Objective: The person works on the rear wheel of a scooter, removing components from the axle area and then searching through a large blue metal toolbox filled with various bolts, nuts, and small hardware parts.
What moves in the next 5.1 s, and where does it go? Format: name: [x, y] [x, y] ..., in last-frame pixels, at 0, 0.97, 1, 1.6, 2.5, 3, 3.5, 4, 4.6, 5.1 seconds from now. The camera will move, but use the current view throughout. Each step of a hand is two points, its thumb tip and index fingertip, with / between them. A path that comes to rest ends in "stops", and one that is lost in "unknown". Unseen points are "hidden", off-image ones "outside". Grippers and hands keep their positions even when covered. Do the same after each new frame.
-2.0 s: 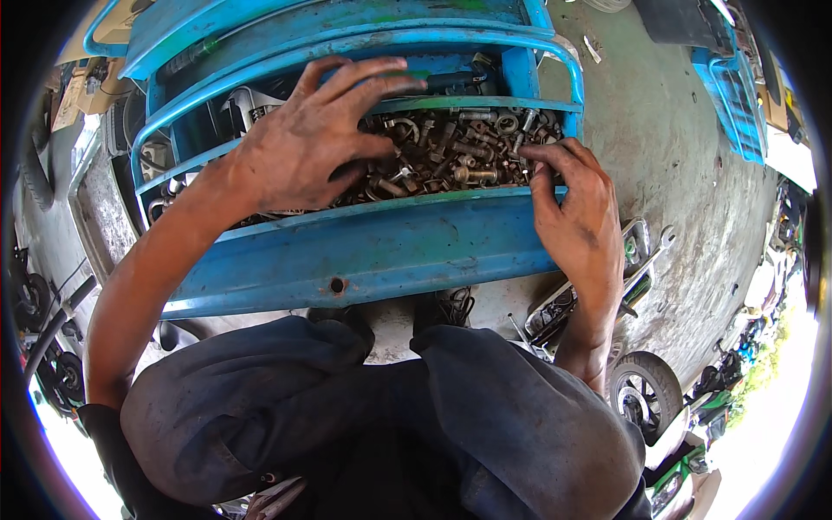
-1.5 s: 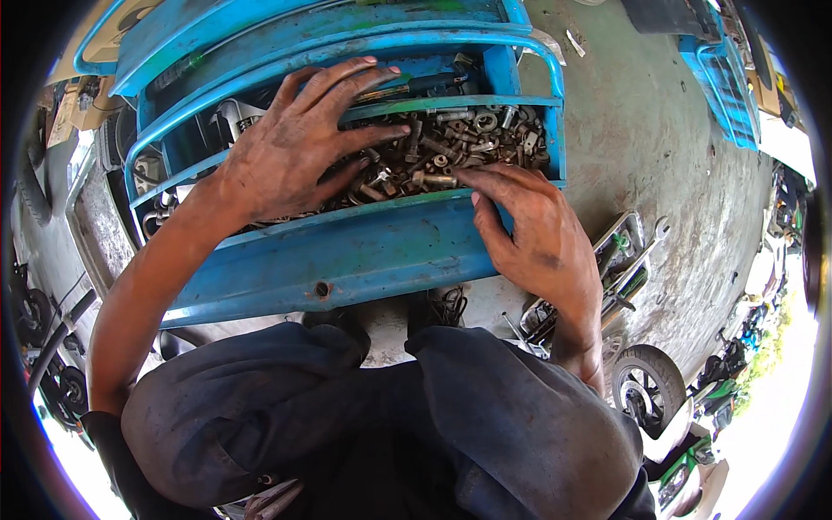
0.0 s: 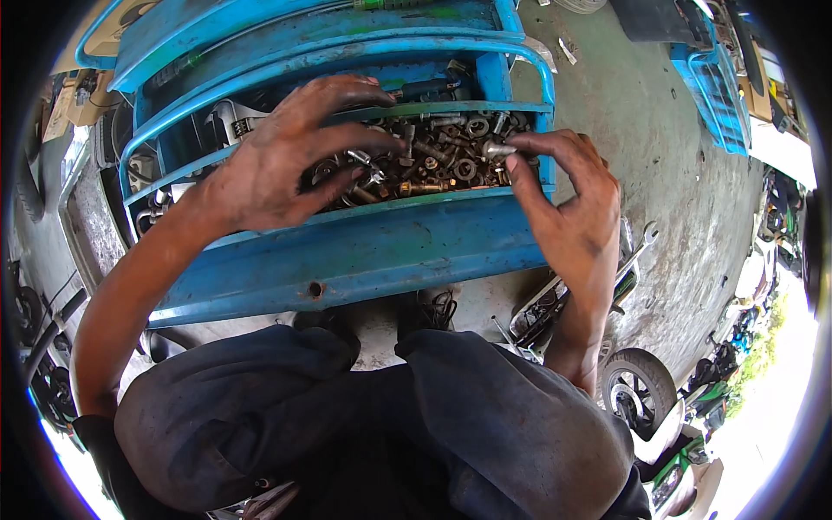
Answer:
small steel bolt: hidden [308, 165] [306, 163] [315, 169] [326, 179] [331, 174] [328, 178] [338, 176] [342, 175] [346, 175]
left hand: [347, 173]/[389, 146] [307, 182]/[354, 145] [303, 187]/[355, 148] [322, 144]/[340, 158] [334, 185]/[333, 171] [342, 186]/[346, 175] [342, 188]/[342, 175] [349, 185]/[354, 177] [352, 184]/[356, 172] [358, 187]/[361, 174]
right hand: [516, 163]/[519, 141] [500, 160]/[487, 142] [500, 158]/[488, 142] [469, 177]/[449, 136] [456, 179]/[477, 144] [437, 180]/[464, 130] [410, 208]/[442, 164] [531, 158]/[527, 125] [533, 146]/[535, 126] [535, 145]/[541, 131]

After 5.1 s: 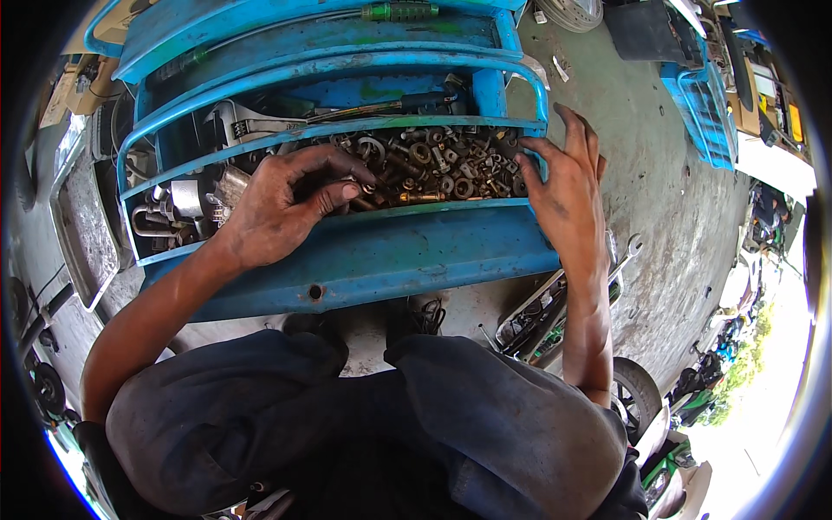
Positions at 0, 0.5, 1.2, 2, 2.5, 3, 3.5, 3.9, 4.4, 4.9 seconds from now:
small steel bolt: [348, 181] [351, 196] [355, 207] [360, 221] [376, 219] [378, 233] [366, 241] [377, 228] [391, 211] [379, 204]
small brass nut: hidden hidden hidden hidden [512, 162] [402, 201] hidden hidden hidden hidden
left hand: [360, 192]/[363, 180] [352, 217]/[357, 197] [366, 270]/[381, 239] [358, 243]/[358, 214] [381, 223]/[374, 208] [389, 211]/[393, 216] [381, 219]/[372, 202] [385, 221]/[381, 194] [381, 234]/[384, 191] [368, 231]/[365, 204]
right hand: [528, 159]/[534, 146] [516, 156]/[524, 146] [388, 256]/[385, 229] [522, 176]/[521, 156] [520, 165]/[526, 152] [408, 228]/[410, 207] [394, 233]/[381, 208] [403, 228]/[395, 203] [414, 224]/[414, 200] [455, 196]/[450, 172]

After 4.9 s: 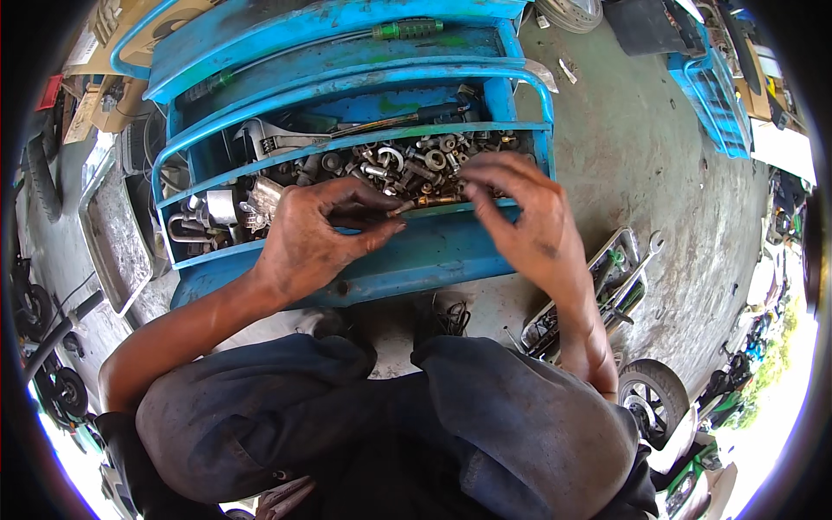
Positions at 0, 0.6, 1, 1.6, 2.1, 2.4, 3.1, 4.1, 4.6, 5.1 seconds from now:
small steel bolt: [400, 208] [385, 202] [390, 204] [391, 206] [407, 234] [404, 250] hidden hidden hidden hidden
ridged metal block: [265, 199] [265, 199] [265, 199] [265, 199] [265, 199] [265, 199] [265, 199] [296, 206] [312, 209] [304, 193]
left hand: [391, 233]/[387, 209] [382, 221]/[375, 199] [387, 224]/[373, 202] [386, 227]/[376, 206] [390, 262]/[388, 237] [395, 272]/[395, 246] [374, 241]/[381, 216] [276, 186]/[271, 168] [281, 221]/[296, 210] [264, 220]/[283, 199]
right hand: [470, 198]/[464, 176] [520, 168]/[519, 156] [517, 163]/[525, 167] [505, 165]/[517, 162] [423, 246]/[435, 236] [422, 251]/[423, 225] [406, 239]/[389, 205] [416, 199]/[376, 182] [472, 193]/[458, 166] [405, 216]/[372, 205]

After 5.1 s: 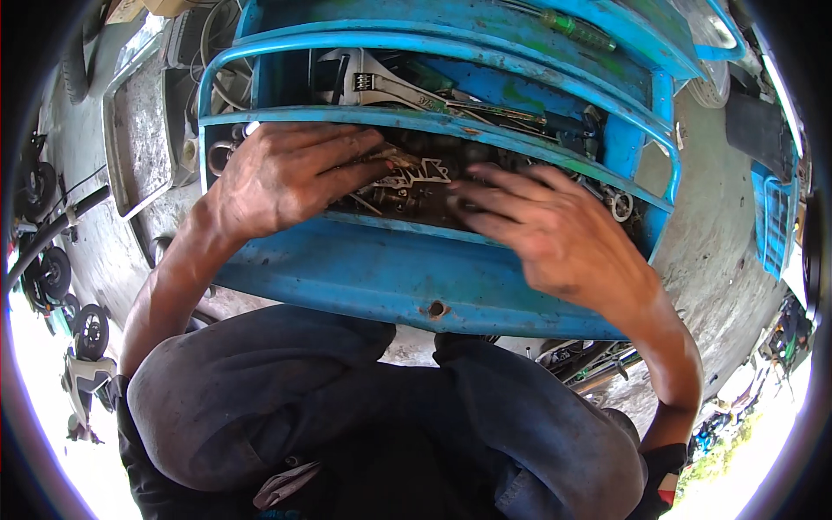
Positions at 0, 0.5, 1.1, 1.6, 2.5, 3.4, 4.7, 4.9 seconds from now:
small steel bolt: hidden hidden hidden hidden hidden [472, 231] [489, 276] [478, 261]
ridged metal block: [411, 169] [402, 165] [403, 164] [391, 165] [422, 165] hidden [365, 142] [365, 142]
left hand: [343, 180]/[377, 163] [342, 174]/[376, 157] [342, 177]/[375, 159] [346, 177]/[375, 161] [382, 200]/[397, 177] [443, 271]/[442, 231] [483, 312]/[474, 262] [479, 309]/[473, 248]
right hand: [514, 237]/[480, 208] [462, 211]/[424, 198] [436, 211]/[427, 208] [447, 203]/[443, 196] [481, 213]/[488, 191] [484, 251]/[485, 205] [486, 292]/[502, 269] [488, 306]/[518, 284]

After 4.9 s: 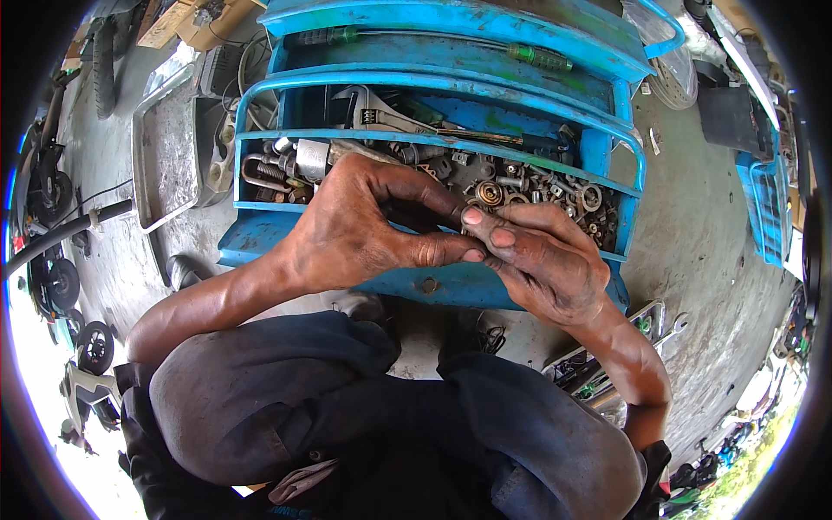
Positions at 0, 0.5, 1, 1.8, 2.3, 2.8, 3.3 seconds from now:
small steel bolt: [459, 229] [440, 214] [426, 203] [420, 171] [406, 163] [403, 165] [412, 182]
large metal washer: hidden [520, 207] [520, 207] [520, 207] [488, 193] [457, 180] [452, 181]
left hand: [462, 266]/[456, 223] [435, 257]/[432, 229] [423, 220]/[421, 199] [404, 183]/[401, 167] [397, 173]/[391, 163] [397, 175]/[393, 163] [401, 193]/[397, 175]
right hand: [470, 265]/[479, 216] [454, 282]/[444, 256] [557, 237]/[545, 210] [430, 234]/[461, 185] [473, 226]/[529, 184] [418, 246]/[432, 216] [559, 269]/[557, 223]

